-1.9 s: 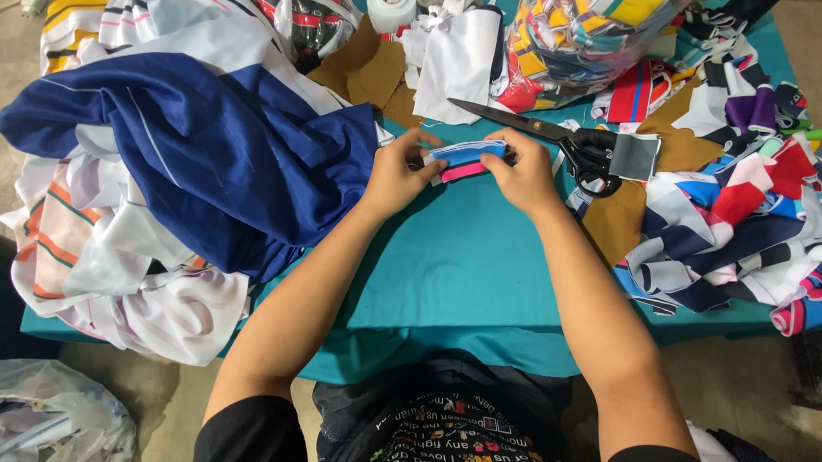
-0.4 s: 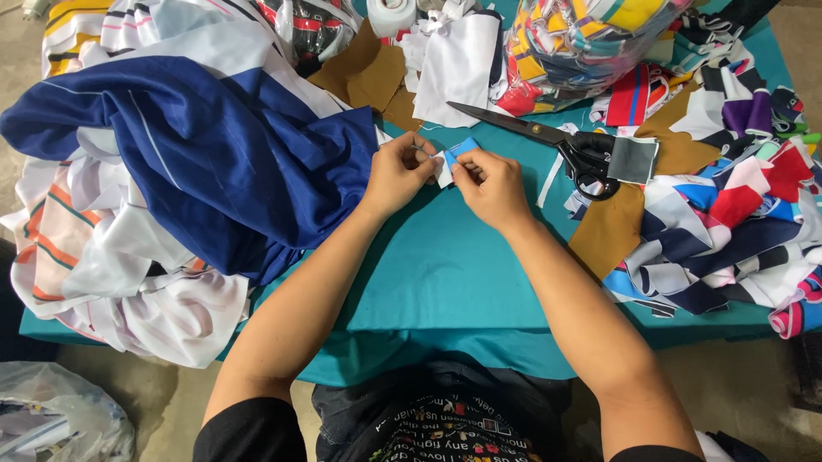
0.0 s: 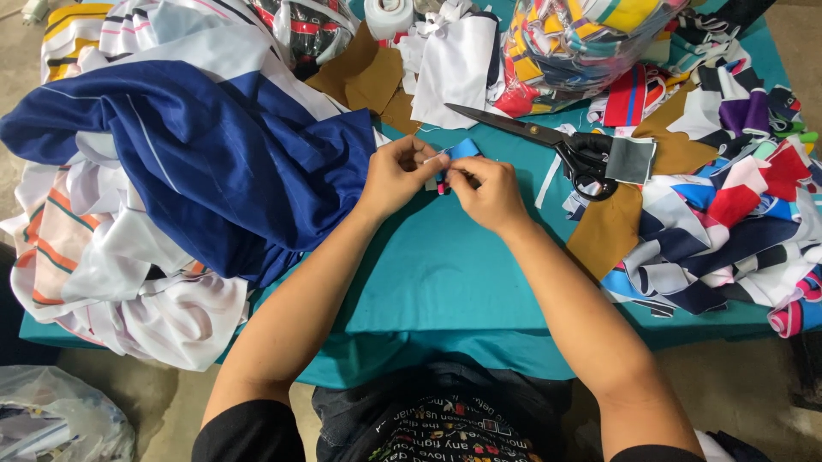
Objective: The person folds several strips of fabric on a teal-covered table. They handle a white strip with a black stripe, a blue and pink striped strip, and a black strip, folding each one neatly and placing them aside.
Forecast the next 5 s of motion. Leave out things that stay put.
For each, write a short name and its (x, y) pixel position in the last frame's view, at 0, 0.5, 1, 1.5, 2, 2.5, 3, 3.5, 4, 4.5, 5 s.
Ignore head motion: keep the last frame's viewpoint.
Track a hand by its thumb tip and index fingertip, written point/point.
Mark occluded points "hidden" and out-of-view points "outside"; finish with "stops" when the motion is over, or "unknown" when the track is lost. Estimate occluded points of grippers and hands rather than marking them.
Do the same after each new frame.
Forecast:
blue and pink striped fabric strip: (455, 159) (468, 168) (458, 173) (458, 180) (462, 179) (461, 183) (459, 179) (458, 182) (458, 185) (463, 180) (465, 182)
left hand: (441, 158)/(435, 159) (456, 175)/(448, 170) (442, 174)/(436, 157) (443, 169)/(446, 156) (444, 167)/(450, 159) (443, 180)/(446, 159) (440, 166)/(443, 156) (439, 168)/(443, 165) (445, 184)/(448, 167) (442, 181)/(447, 155) (444, 178)/(446, 170)
right hand: (454, 169)/(446, 167) (473, 172)/(470, 171) (456, 173)/(462, 172) (456, 160)/(449, 164) (472, 150)/(458, 151) (466, 153)/(460, 149) (460, 166)/(451, 152) (459, 168)/(453, 157) (457, 170)/(453, 164) (476, 161)/(469, 158) (475, 161)/(469, 159)

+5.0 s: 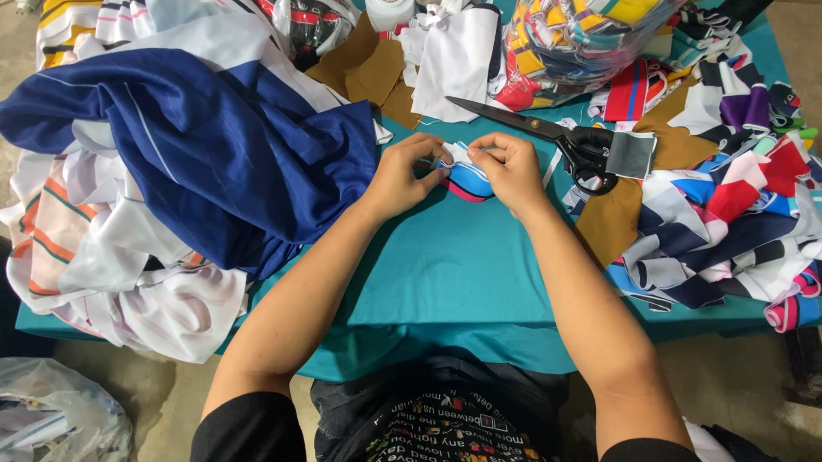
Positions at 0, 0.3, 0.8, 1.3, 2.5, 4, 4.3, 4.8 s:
blue and pink striped fabric strip: (466, 175) (466, 178) (466, 178) (469, 177) (468, 179) (457, 159) (464, 162) (467, 163)
left hand: (445, 171)/(448, 162) (446, 171)/(449, 165) (447, 172)/(452, 166) (444, 170)/(455, 165) (446, 171)/(456, 163) (438, 156)/(440, 131) (443, 165)/(445, 151) (444, 164)/(455, 150)
right hand: (476, 154)/(470, 152) (466, 156)/(463, 154) (461, 159)/(462, 154) (468, 156)/(467, 151) (460, 166)/(459, 153) (472, 176)/(477, 178) (483, 171)/(474, 144) (485, 168)/(479, 156)

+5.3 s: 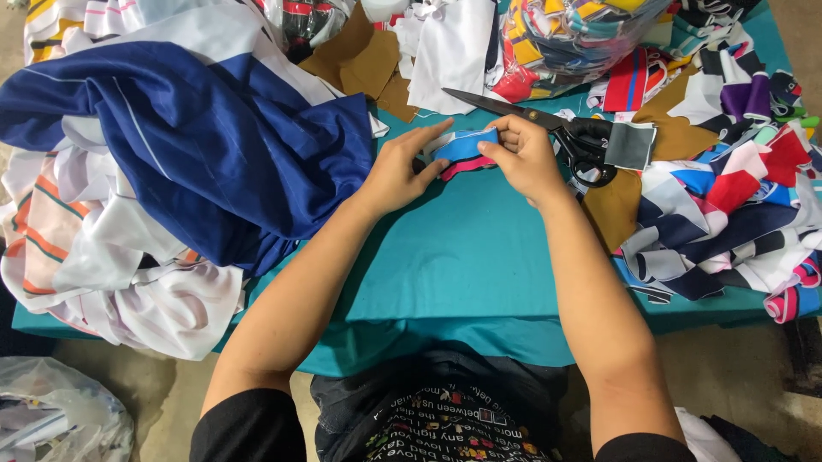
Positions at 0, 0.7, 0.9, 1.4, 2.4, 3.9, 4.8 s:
blue and pink striped fabric strip: (465, 150) (466, 152) (467, 153) (471, 155) (475, 160) (451, 163) (454, 151)
left hand: (443, 159)/(453, 126) (439, 151)/(440, 146) (437, 150)/(436, 143) (445, 154)/(445, 123) (465, 160)/(471, 164) (448, 149)/(454, 153) (447, 146)/(447, 155)
right hand: (481, 142)/(481, 131) (481, 143)/(480, 137) (481, 141)/(480, 137) (478, 143)/(475, 141) (467, 139)/(469, 135) (466, 159)/(456, 151) (460, 144)/(456, 140)

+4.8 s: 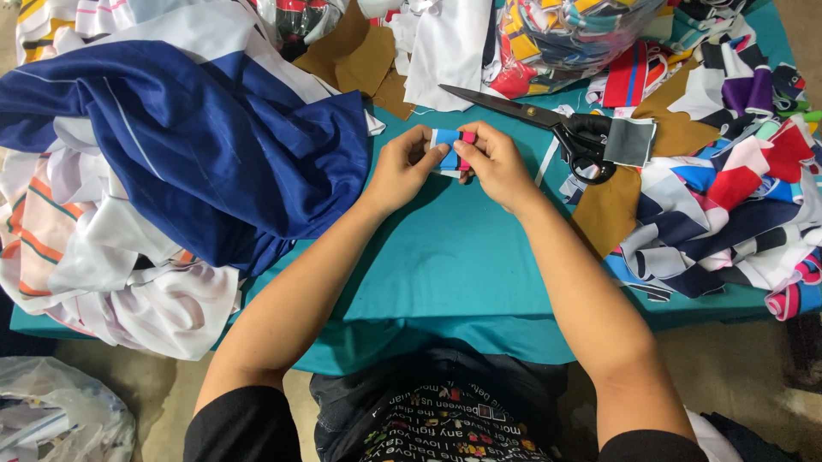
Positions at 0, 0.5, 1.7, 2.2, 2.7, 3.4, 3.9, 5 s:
blue and pink striped fabric strip: (451, 150) (448, 149) (447, 153) (444, 149) (445, 149) (497, 126) (500, 116) outside
left hand: (444, 146)/(443, 154) (443, 150)/(446, 136) (442, 144)/(443, 144) (439, 146)/(440, 140) (440, 138)/(441, 140) (493, 102)/(489, 117) (482, 102)/(484, 112) (483, 127)/(488, 123)
right hand: (457, 143)/(453, 139) (455, 150)/(452, 136) (453, 148)/(447, 145) (451, 147)/(445, 137) (454, 141)/(446, 140) (494, 127)/(489, 125) (510, 115)/(506, 118) outside

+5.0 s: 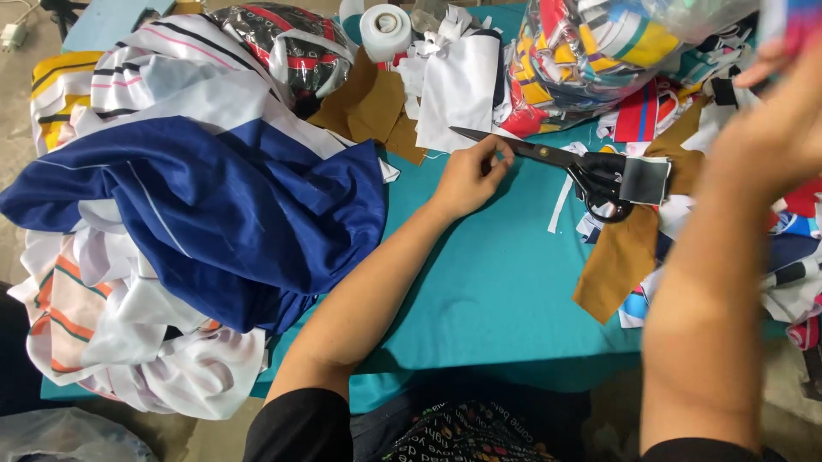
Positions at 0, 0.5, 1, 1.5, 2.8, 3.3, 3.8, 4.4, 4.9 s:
large black scissors: (570, 160) (570, 160) (570, 160) (570, 160) (571, 163) (562, 164) (604, 139) (583, 130) (583, 130)
grey fabric strip with white edges: (645, 181) (645, 181) (645, 181) (645, 181) (645, 181) (645, 181) (681, 160) (629, 175) (629, 175)
left hand: (503, 166)/(509, 162) (503, 167)/(511, 164) (506, 175)/(509, 169) (524, 199)/(524, 191) (599, 185)/(604, 150) (572, 205)/(592, 156) (608, 156)/(641, 125) (600, 172)/(603, 158) (579, 166)/(576, 165)
right hand: (807, 31)/(764, 47) (583, 227)/(589, 200) (690, 262)/(664, 261) (602, 284)/(620, 289) (617, 268)/(625, 260) (624, 265)/(626, 262) (627, 263)/(626, 260) (625, 263)/(626, 259) (608, 264)/(617, 242)

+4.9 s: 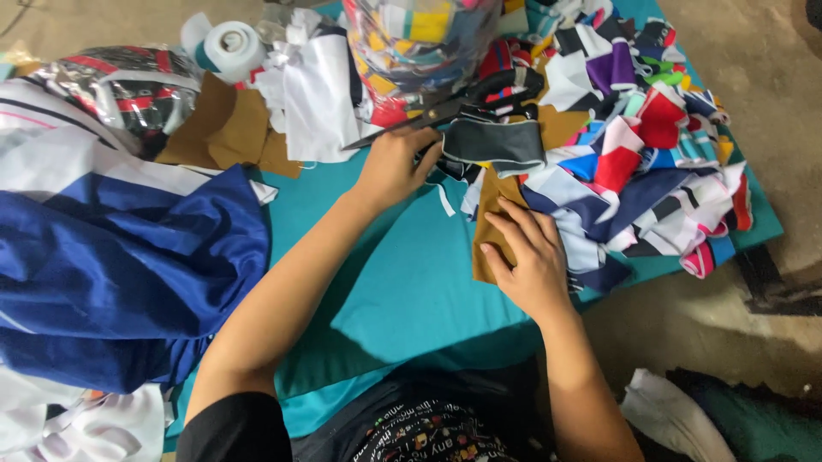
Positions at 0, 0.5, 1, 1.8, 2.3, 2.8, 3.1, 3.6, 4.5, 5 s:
black fabric strip with white ends: (451, 167) (440, 189) (344, 220) (308, 226) (307, 216) (323, 225) (302, 209) (319, 228) (327, 226) (294, 225)
left hand: (443, 148)/(442, 148) (438, 185)/(424, 194) (281, 204)/(285, 228) (292, 212)/(280, 216) (281, 207)/(272, 194) (327, 218)/(323, 204) (281, 195)/(293, 205) (321, 224)/(325, 231) (318, 219)/(321, 213) (267, 197)/(278, 202)
right hand: (488, 239)/(489, 217) (484, 236)/(492, 205) (472, 229)/(472, 215) (340, 213)/(332, 213) (354, 214)/(351, 208) (352, 213)/(347, 207) (345, 206)/(343, 195) (337, 229)/(343, 224) (349, 208)/(346, 213) (337, 227)/(326, 212)

